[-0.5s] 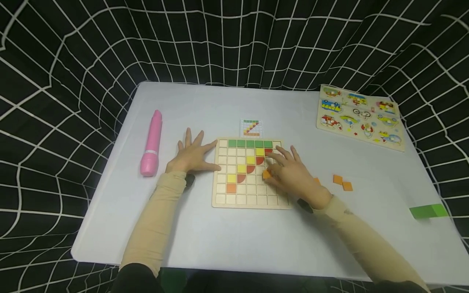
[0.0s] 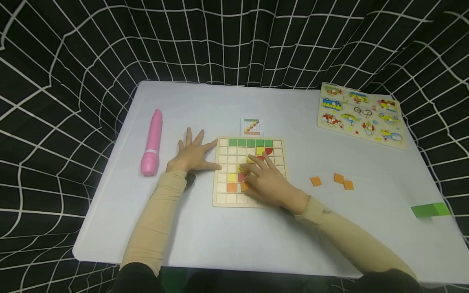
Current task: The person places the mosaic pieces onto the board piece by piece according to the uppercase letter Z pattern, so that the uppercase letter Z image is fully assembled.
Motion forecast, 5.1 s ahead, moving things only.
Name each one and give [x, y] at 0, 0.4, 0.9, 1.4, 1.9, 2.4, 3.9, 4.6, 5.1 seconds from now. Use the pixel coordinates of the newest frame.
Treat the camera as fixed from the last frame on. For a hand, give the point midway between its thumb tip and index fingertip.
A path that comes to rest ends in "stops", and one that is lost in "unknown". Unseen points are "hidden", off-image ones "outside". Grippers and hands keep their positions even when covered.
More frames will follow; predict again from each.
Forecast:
orange square mosaic tile: [316, 181] [316, 181] [316, 181] [316, 181] [316, 181] [309, 175] [253, 187] stops
right hand: [251, 189] [248, 190] [266, 181] [309, 176] [322, 183] [316, 177] [260, 190] [304, 171] [340, 177]

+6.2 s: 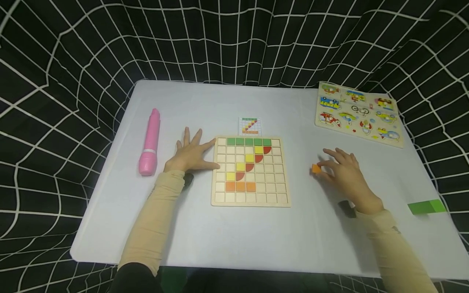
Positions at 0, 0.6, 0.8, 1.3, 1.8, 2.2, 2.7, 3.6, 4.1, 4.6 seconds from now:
orange square mosaic tile: [316, 168] [271, 178] [266, 182] [261, 186] stops
orange square mosaic tile: [346, 182] [346, 182] [346, 182] [346, 182] [346, 182] hidden hidden [342, 179] [297, 174] hidden
right hand: [325, 171] [278, 180] [272, 184] [267, 188] [275, 178] [304, 171] [341, 179] [347, 182] [305, 176] unknown

